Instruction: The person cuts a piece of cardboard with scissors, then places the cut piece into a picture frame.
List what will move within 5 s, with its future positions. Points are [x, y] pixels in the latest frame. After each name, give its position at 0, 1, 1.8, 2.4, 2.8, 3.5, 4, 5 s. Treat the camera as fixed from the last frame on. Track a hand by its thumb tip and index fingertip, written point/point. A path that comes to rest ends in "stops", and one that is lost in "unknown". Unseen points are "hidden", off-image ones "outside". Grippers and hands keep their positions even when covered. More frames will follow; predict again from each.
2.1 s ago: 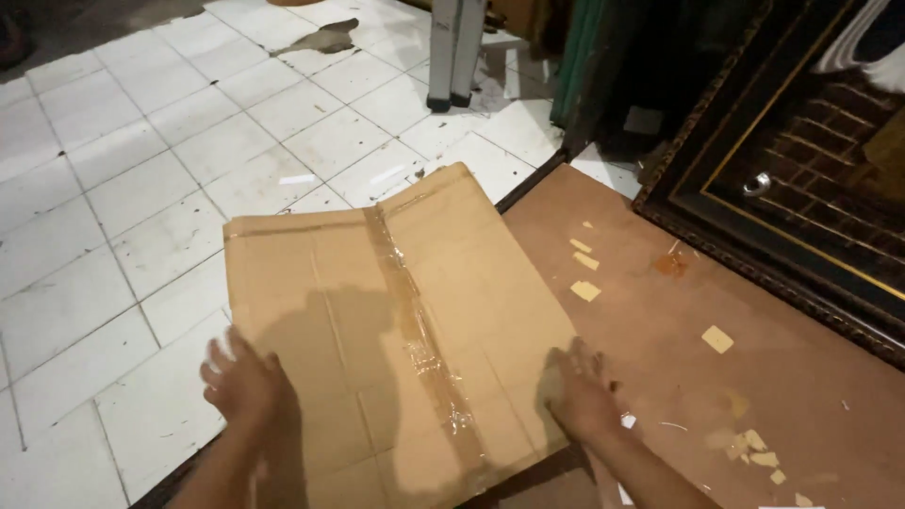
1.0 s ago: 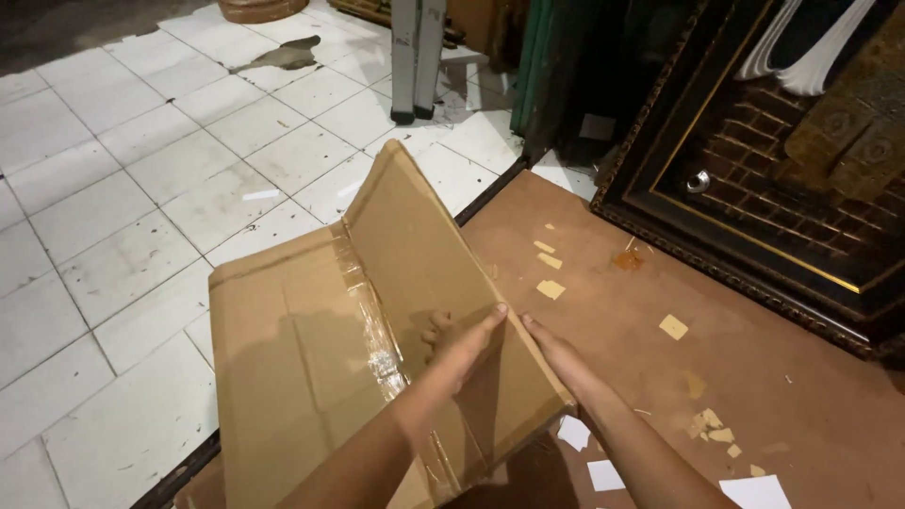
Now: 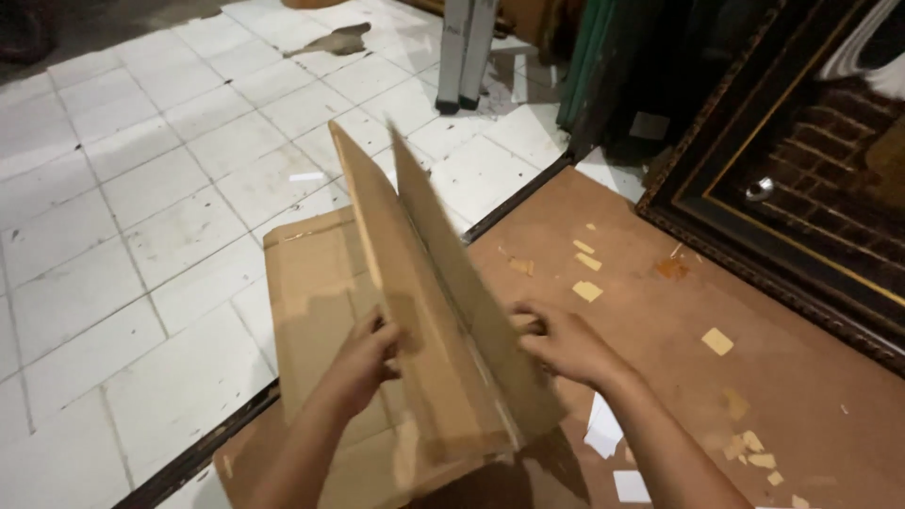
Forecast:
large folded cardboard sheet: [403, 332] [408, 311] [443, 302] [426, 325] [421, 331] [426, 317] [427, 315] [429, 322]
black-handled scissors: hidden outside outside outside [539, 503] [569, 464] [566, 450] [556, 432]
left hand: [405, 336]/[412, 314] [533, 464]/[528, 401] [531, 453]/[499, 393] [499, 432]/[488, 384] [477, 411]/[461, 356] [478, 415]/[458, 358] [478, 415]/[458, 360] [478, 431]/[460, 377]
right hand: [529, 341]/[508, 313] [685, 461]/[673, 431] outside outside outside [560, 472]/[566, 490] [567, 464]/[579, 487] [546, 448]/[564, 473]

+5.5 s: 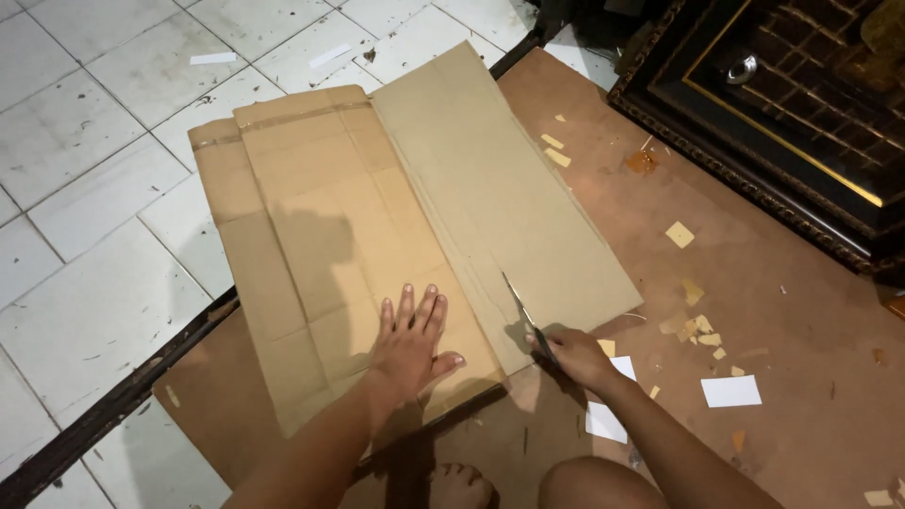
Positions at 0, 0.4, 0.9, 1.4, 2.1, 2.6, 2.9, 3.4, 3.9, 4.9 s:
large folded cardboard sheet: [399, 243] [403, 254] [414, 268] [410, 260] [397, 239] [398, 243] [400, 239] [400, 240] [400, 238] [406, 234]
black-handled scissors: [530, 324] [526, 318] [534, 327] [527, 316] [525, 323] [517, 308] [498, 276] [485, 254] [468, 234] [467, 212]
left hand: [464, 358]/[442, 300] [466, 370]/[445, 311] [466, 379]/[456, 334] [393, 258]/[373, 223] [393, 269]/[373, 226] stops
right hand: [522, 339]/[536, 357] [509, 337]/[525, 349] [528, 332]/[551, 358] [522, 324]/[543, 347] [522, 338]/[538, 356] [512, 318]/[521, 335] [495, 287]/[519, 306] [472, 259]/[491, 290] [454, 242]/[477, 272] [461, 228]/[485, 234]

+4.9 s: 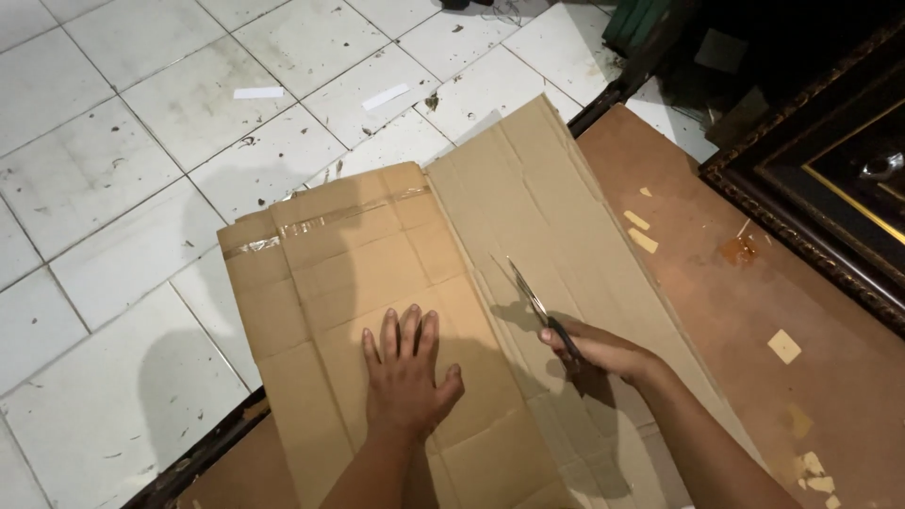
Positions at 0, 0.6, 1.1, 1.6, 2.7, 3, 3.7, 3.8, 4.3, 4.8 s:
large folded cardboard sheet: [467, 325] [462, 325] [461, 321] [457, 319] [450, 314] [448, 315] [450, 312] [450, 315] [404, 361] [311, 347]
black-handled scissors: [544, 314] [523, 286] [513, 271] [500, 246] [483, 222] [471, 208] [470, 190] [486, 195] [563, 323] [538, 329]
left hand: [454, 370]/[432, 316] [455, 370]/[432, 316] [455, 372]/[431, 316] [455, 371]/[432, 317] [456, 372]/[432, 316] [455, 371]/[430, 317] [455, 375]/[431, 318] [456, 375]/[432, 318] [309, 447]/[306, 460] outside/[236, 491]
right hand: [537, 335]/[564, 342] [513, 294]/[535, 320] [500, 277]/[535, 301] [491, 250]/[515, 272] [476, 235]/[486, 251] [459, 208]/[475, 240] [452, 194]/[458, 201] [470, 184]/[480, 216] [544, 329]/[538, 336] [507, 352]/[510, 350]

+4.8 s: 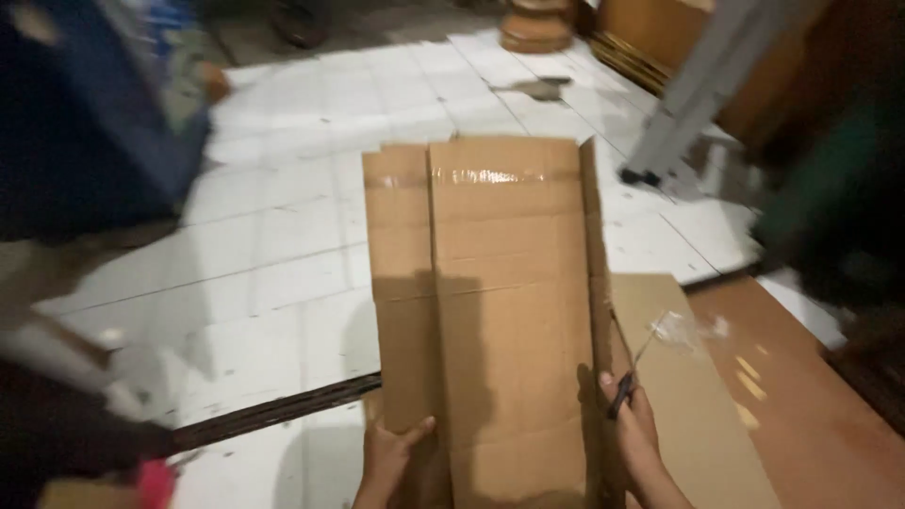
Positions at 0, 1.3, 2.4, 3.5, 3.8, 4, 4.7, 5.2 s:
large folded cardboard sheet: [488, 325] outside hidden hidden hidden hidden hidden hidden
black-handled scissors: [631, 373] outside [688, 322] outside outside outside outside [729, 471]
long cardboard strip: [686, 389] [686, 389] [686, 389] [691, 409] [687, 410] [684, 405] [734, 324] [686, 335]
left hand: [433, 419]/[405, 395] outside [656, 291]/[622, 334] [687, 484]/[656, 475] [683, 498]/[681, 493] [692, 489]/[676, 486] [760, 393]/[748, 405] [743, 404]/[734, 411]
right hand: [605, 376]/[605, 387] outside [681, 310]/[645, 328] outside outside outside [753, 508]/[709, 506] [718, 476]/[702, 496]

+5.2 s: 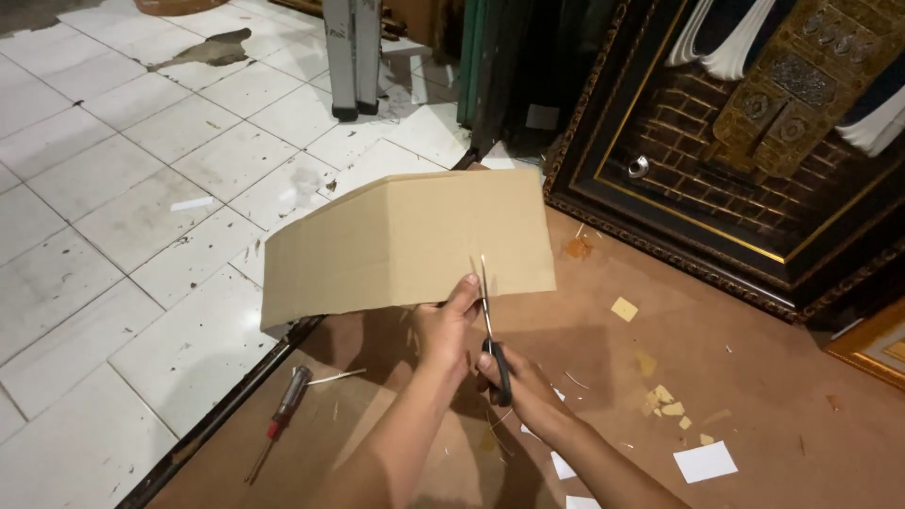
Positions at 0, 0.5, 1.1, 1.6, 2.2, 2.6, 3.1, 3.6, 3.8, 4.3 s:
black-handled scissors: [491, 344] [493, 335] [508, 324] [529, 311] [536, 313] [541, 321] [570, 300] [567, 293] [565, 289] [583, 278]
long cardboard strip: [407, 243] [407, 243] [421, 247] [441, 251] [462, 258] [473, 259] [473, 269] [467, 278] [466, 276] [459, 277]
left hand: [475, 278]/[476, 288] [479, 271]/[479, 289] [497, 283]/[496, 316] [519, 300]/[511, 326] [495, 287]/[477, 329] [500, 292]/[473, 341] [512, 300]/[507, 310] [521, 313]/[502, 304] [524, 305]/[504, 296] [532, 302]/[527, 290]
right hand: [482, 356]/[485, 378] [482, 345]/[488, 373] [502, 332]/[499, 364] [521, 310]/[512, 343] [527, 315]/[512, 345] [535, 320]/[513, 363] [561, 290]/[542, 341] [558, 289]/[552, 330] [552, 285]/[548, 322] [575, 276]/[564, 312]

